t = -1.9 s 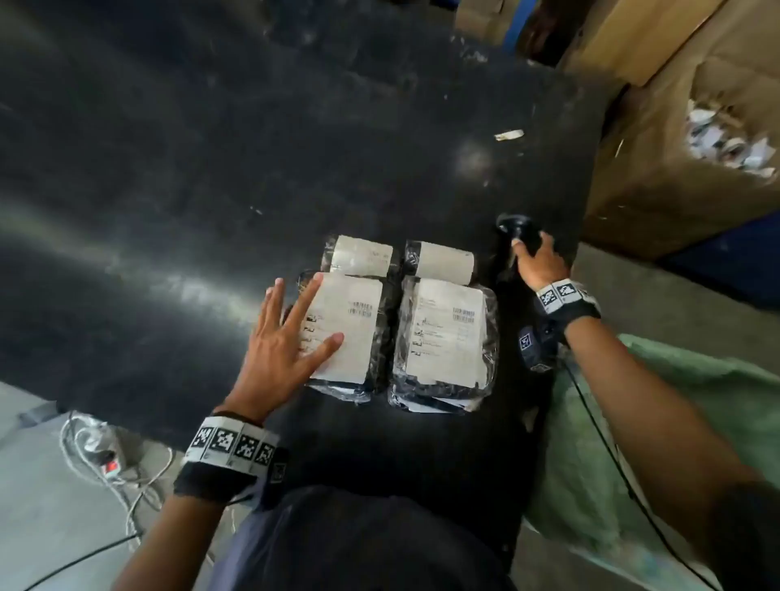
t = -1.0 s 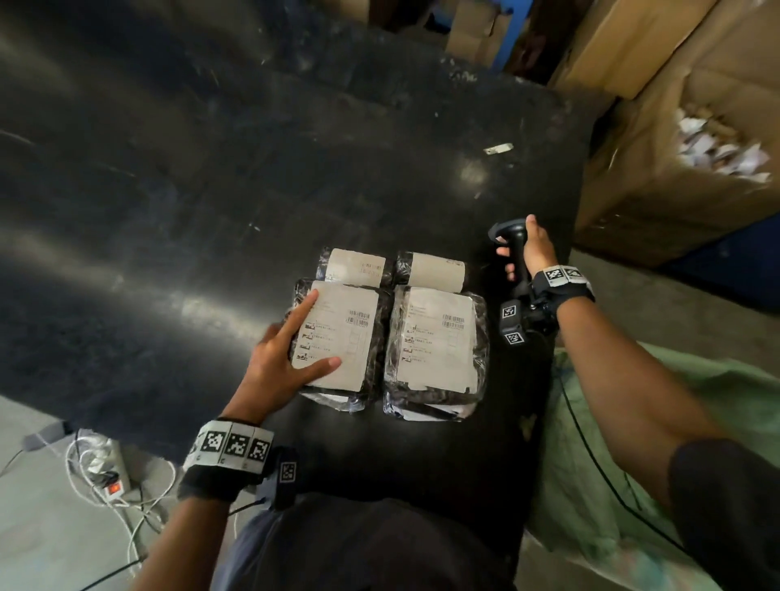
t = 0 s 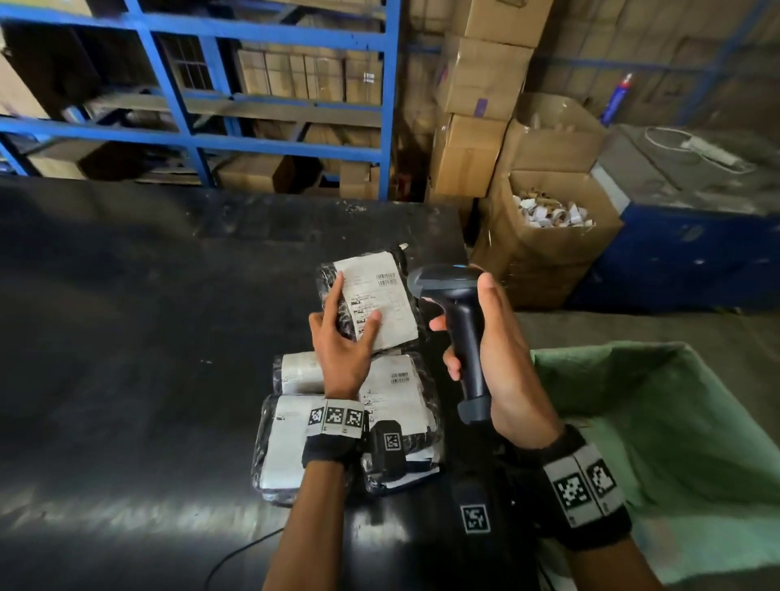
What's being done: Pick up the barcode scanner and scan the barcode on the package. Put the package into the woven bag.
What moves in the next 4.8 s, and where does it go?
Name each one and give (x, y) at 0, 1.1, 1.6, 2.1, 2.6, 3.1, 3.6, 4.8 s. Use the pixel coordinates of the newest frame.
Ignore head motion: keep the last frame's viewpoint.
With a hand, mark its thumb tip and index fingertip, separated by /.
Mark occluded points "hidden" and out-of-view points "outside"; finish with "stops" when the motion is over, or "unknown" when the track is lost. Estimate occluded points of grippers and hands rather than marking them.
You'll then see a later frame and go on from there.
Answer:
black barcode scanner: (462, 329) (469, 487) (469, 496) stops
black wrapped package with white label: (369, 299) (364, 338) (429, 351) (554, 349) (608, 420) (541, 426) (530, 433) (554, 444)
left hand: (380, 313)/(338, 277) (370, 348)/(331, 311) (426, 360)/(395, 321) (539, 360)/(507, 318) (565, 404)/(534, 374) (548, 426)/(530, 388) (544, 424)/(525, 386) (401, 405)/(358, 367)
right hand: (485, 276)/(461, 271) (480, 458)/(484, 450) (504, 390)/(512, 361) (567, 352)/(580, 315) (610, 403)/(602, 380) (546, 419)/(549, 409) (533, 432)/(546, 414) (462, 464)/(488, 443)

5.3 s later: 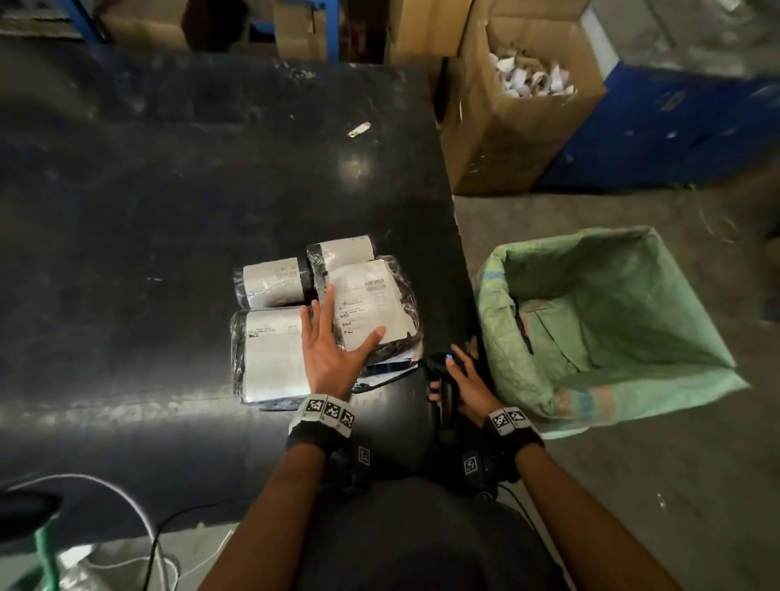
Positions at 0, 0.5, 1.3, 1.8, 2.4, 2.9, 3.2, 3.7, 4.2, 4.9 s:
black barcode scanner: (444, 388) (454, 377) (509, 317) (525, 322) (441, 385) (440, 376) stops
black wrapped package with white label: (370, 306) (383, 299) (397, 301) (404, 306) (357, 352) (437, 319) (495, 298) (586, 302) (566, 316) (546, 320)
left hand: (380, 327)/(328, 287) (394, 315)/(346, 276) (396, 314)/(357, 285) (406, 317)/(365, 291) (354, 368)/(302, 350) (426, 331)/(388, 293) (477, 309)/(449, 265) (541, 311)/(509, 275) (516, 328)/(504, 289) (505, 334)/(499, 289)
right hand: (445, 362)/(451, 348) (449, 341)/(449, 338) (539, 262)/(498, 263) (561, 267)/(519, 264) (452, 350)/(453, 347) (497, 304)/(495, 269) (519, 301)/(527, 263) (609, 293)/(611, 262) (575, 304)/(574, 285) (556, 317)/(560, 295)

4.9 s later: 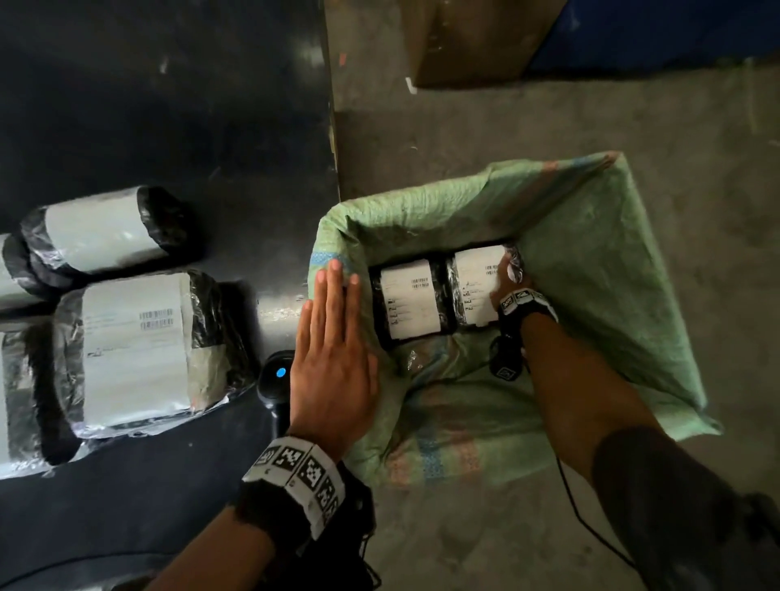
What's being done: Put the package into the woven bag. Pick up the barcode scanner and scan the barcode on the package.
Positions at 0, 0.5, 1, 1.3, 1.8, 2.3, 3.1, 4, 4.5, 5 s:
black barcode scanner: (279, 390) (279, 390) (279, 390) (297, 404) (306, 401) (210, 396) (113, 433) (298, 383) stops
black wrapped package with mostly blank label: (27, 396) (27, 396) (27, 396) (12, 386) outside outside outside (8, 443) (176, 424) (474, 324)
left hand: (361, 351)/(346, 283) (288, 369)/(295, 309) outside outside outside outside outside outside (116, 463)/(34, 386) (391, 384)/(353, 308)
right hand: (496, 283)/(507, 249) (371, 295)/(371, 268) (241, 423)/(297, 370) (258, 402)/(287, 367) (262, 391)/(284, 364) (47, 455)/(58, 365) outside (159, 416)/(195, 336) (214, 464)/(246, 363) (493, 310)/(502, 262)

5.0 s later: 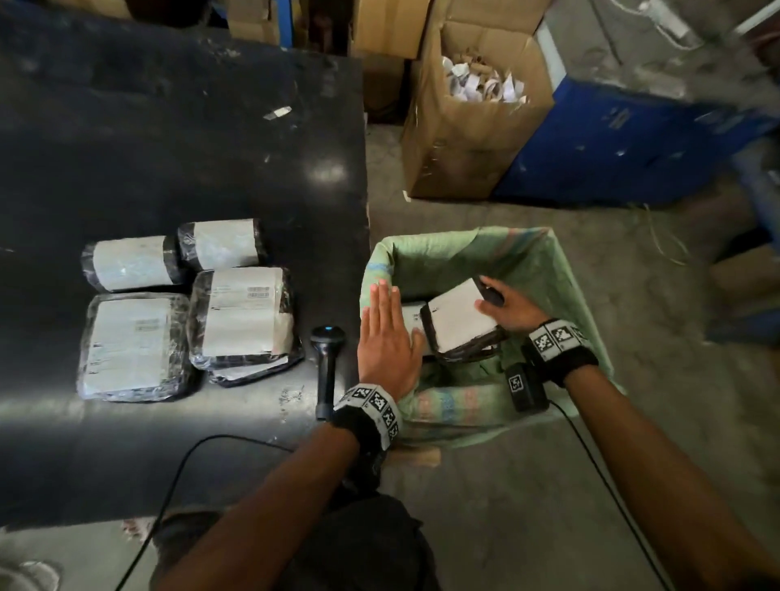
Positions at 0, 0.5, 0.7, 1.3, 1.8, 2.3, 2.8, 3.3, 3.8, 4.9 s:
black barcode scanner: (325, 366) (325, 366) (325, 366) (325, 366) (325, 366) (329, 366) (338, 346) (329, 305) (328, 316) (323, 369)
black wrapped package with mostly blank label: (462, 318) (415, 309) (410, 321) (417, 323) stops
black wrapped package with label and tan patch: (243, 316) (243, 316) (243, 316) (243, 316) (243, 316) (254, 313) (256, 308) (224, 282) (209, 304) (268, 297)
left hand: (416, 328)/(391, 290) (402, 339)/(384, 298) (401, 341)/(384, 299) (328, 299)/(326, 276) (232, 317)/(193, 283) (246, 322)/(202, 280) (244, 307)/(205, 276) (217, 294)/(164, 263) (202, 314)/(143, 286) (245, 307)/(200, 270)
right hand: (474, 303)/(478, 280) (428, 306)/(435, 287) (423, 329)/(432, 303) (399, 263)/(397, 258) (315, 337)/(347, 317) (313, 337)/(335, 320) (335, 301)/(329, 305) (326, 248)/(306, 231) (315, 271)/(313, 258) (302, 302)/(317, 259)

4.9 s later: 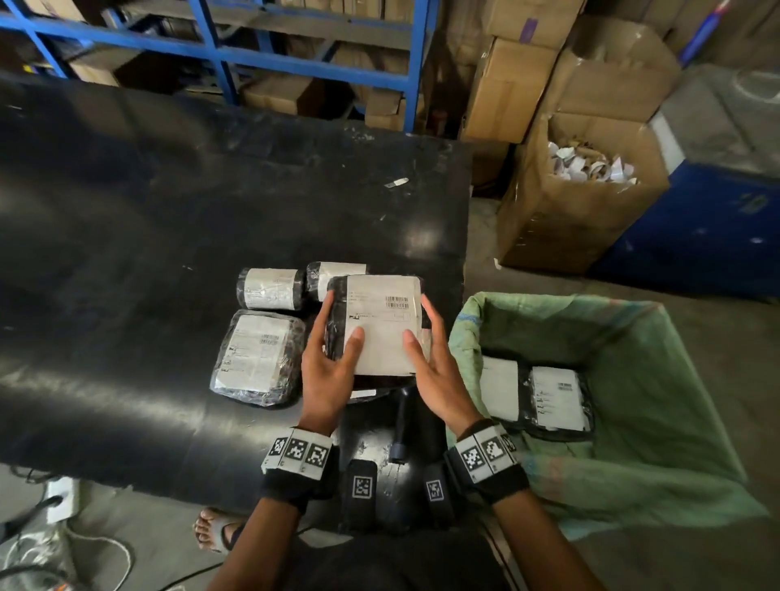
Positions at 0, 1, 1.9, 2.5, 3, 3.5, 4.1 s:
black barcode scanner: (401, 424) (401, 424) (401, 424) (401, 424) (401, 424) (412, 405) (423, 389)
black wrapped package with label and tan patch: (378, 325) (583, 378) (559, 388) (565, 394) stops
left hand: (359, 330)/(331, 294) (510, 365)/(487, 330) (494, 380)/(489, 344) (366, 340)/(355, 315) (255, 372)/(219, 330) (263, 385)/(226, 332) (243, 356)/(211, 339)
right hand: (407, 334)/(423, 299) (598, 366)/(597, 344) (574, 401)/(578, 370) (425, 350)/(429, 340) (395, 384)/(415, 360) (391, 378)/(410, 351) (414, 345)/(419, 343)

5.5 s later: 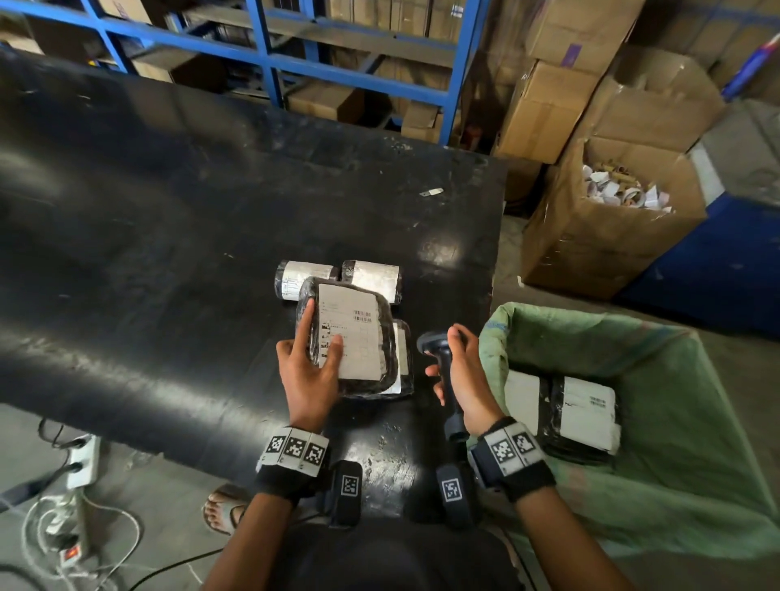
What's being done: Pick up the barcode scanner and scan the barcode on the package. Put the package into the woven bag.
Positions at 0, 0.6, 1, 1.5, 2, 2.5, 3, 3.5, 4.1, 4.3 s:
black barcode scanner: (446, 375) (429, 419) (424, 427) (424, 427) (424, 427) (424, 427) (424, 427) (424, 427) (433, 421) (448, 416)
clear-wrapped black package with white label: (349, 335) (342, 364) (396, 336) (512, 343) (572, 388) (521, 391) (528, 388) stops
flat black package with white and tan label: (399, 359) (399, 359) (399, 359) (399, 359) (399, 359) (399, 359) (399, 359) (399, 359) (378, 354) (386, 350)
left hand: (336, 337)/(305, 303) (326, 364)/(295, 332) (377, 339)/(354, 302) (490, 339)/(473, 300) (533, 383)/(510, 350) (515, 392)/(504, 351) (480, 361)/(472, 335) (371, 363)/(348, 329) (380, 375)/(356, 329) (395, 368)/(367, 317)
right hand: (450, 330)/(449, 325) (439, 379)/(467, 370) (427, 337)/(434, 303) (542, 357)/(554, 326) (588, 377)/(592, 370) (536, 398)/(544, 373) (546, 342)/(548, 341) (423, 383)/(454, 368) (426, 371)/(448, 367) (447, 363)/(444, 380)

